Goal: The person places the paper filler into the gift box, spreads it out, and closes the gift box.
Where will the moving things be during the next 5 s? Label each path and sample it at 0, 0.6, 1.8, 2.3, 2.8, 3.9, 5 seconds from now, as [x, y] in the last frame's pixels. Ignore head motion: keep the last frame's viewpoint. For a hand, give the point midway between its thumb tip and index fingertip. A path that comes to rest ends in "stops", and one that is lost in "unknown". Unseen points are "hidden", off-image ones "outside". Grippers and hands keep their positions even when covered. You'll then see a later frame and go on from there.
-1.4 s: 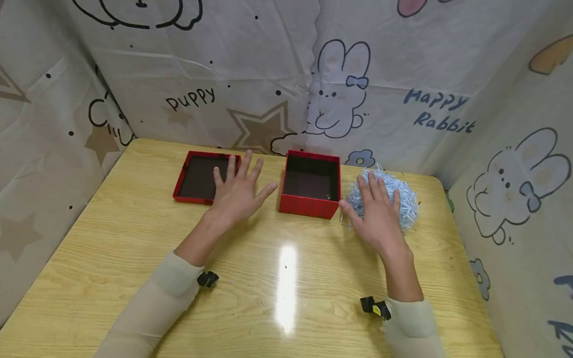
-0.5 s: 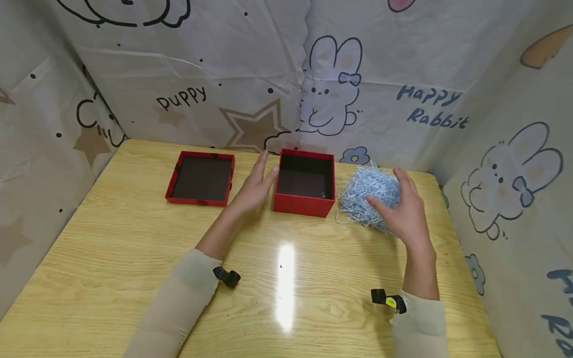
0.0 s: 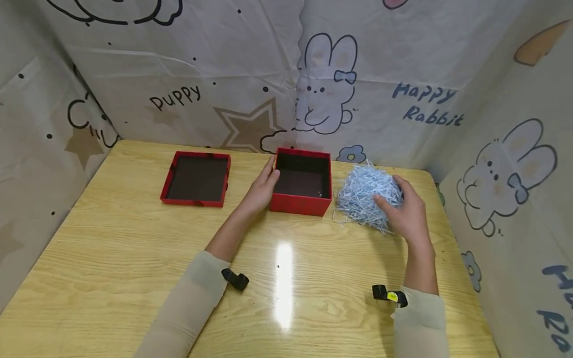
clump of light blue shredded paper: [367, 194] [363, 192] [379, 186] [391, 168] [390, 147] [337, 124] [311, 168]
right hand: [383, 185] [378, 191] [400, 180] [413, 165] [413, 144] [361, 115] [326, 155]

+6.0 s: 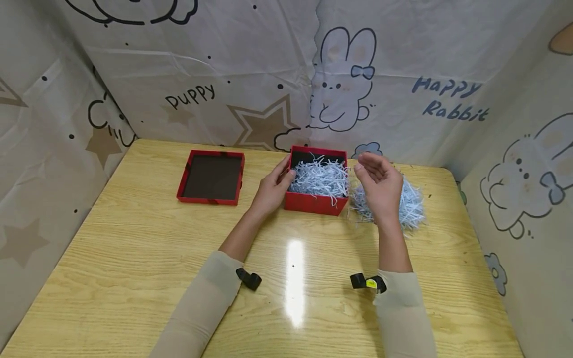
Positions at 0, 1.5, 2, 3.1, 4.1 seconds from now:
clump of light blue shredded paper: [406, 203] [381, 196] [388, 196] [412, 153] [338, 118]
right hand: [356, 160] [394, 186] [408, 180] [433, 138] [358, 98]

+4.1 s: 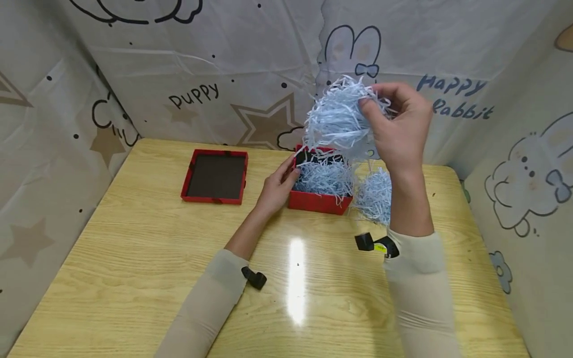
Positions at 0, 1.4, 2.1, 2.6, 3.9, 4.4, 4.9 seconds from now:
clump of light blue shredded paper: [343, 117] [323, 172] stops
clump of light blue shredded paper: [375, 195] [375, 195] [375, 195] [375, 195] [381, 198] [393, 192] [391, 187]
right hand: [364, 97] [357, 135] [380, 158] [406, 172] [391, 195] [403, 185] [400, 177]

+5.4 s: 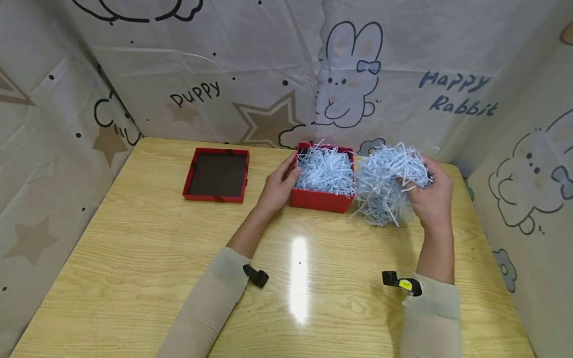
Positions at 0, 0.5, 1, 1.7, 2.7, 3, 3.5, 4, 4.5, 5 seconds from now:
clump of light blue shredded paper: [390, 177] [371, 166] [335, 161] [328, 163] [320, 170] [324, 170] [325, 170] [316, 170] [310, 171] [311, 174]
right hand: [398, 166] [375, 154] [345, 151] [337, 154] [327, 164] [333, 164] [347, 157] [324, 161] [308, 169] [309, 173]

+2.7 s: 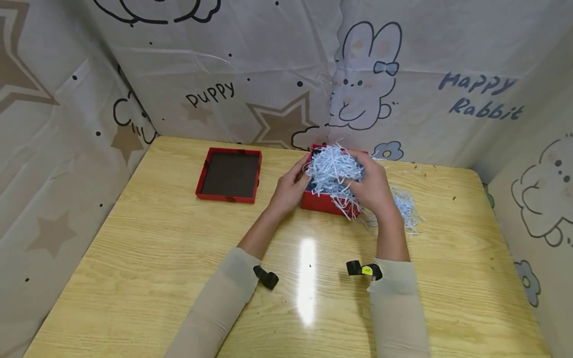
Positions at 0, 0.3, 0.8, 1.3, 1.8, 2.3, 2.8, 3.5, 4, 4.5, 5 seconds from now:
right hand: [341, 166] [347, 166] [362, 160] [337, 163] [320, 171] [321, 175] [323, 173] [347, 166] [333, 184] [327, 184] [328, 180]

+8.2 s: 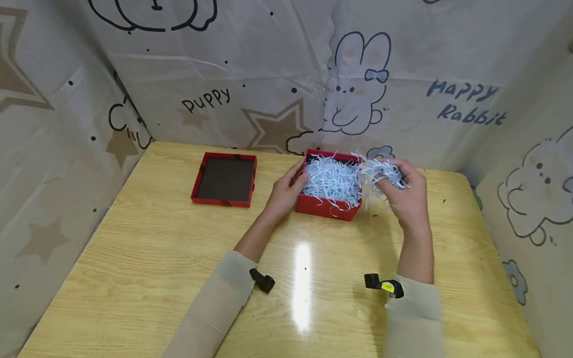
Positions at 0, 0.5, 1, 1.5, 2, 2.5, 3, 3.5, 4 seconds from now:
clump of light blue shredded paper: [331, 181] [331, 181] [331, 181] [331, 181] [319, 177] [319, 178] [332, 180] stops
small clump of light blue shredded paper: [382, 174] [340, 165] [341, 175] [338, 176] [331, 176] [329, 175] [337, 179] stops
right hand: [372, 170] [337, 161] [343, 171] [349, 169] [321, 179] [319, 181] [354, 164] [367, 167] [364, 166]

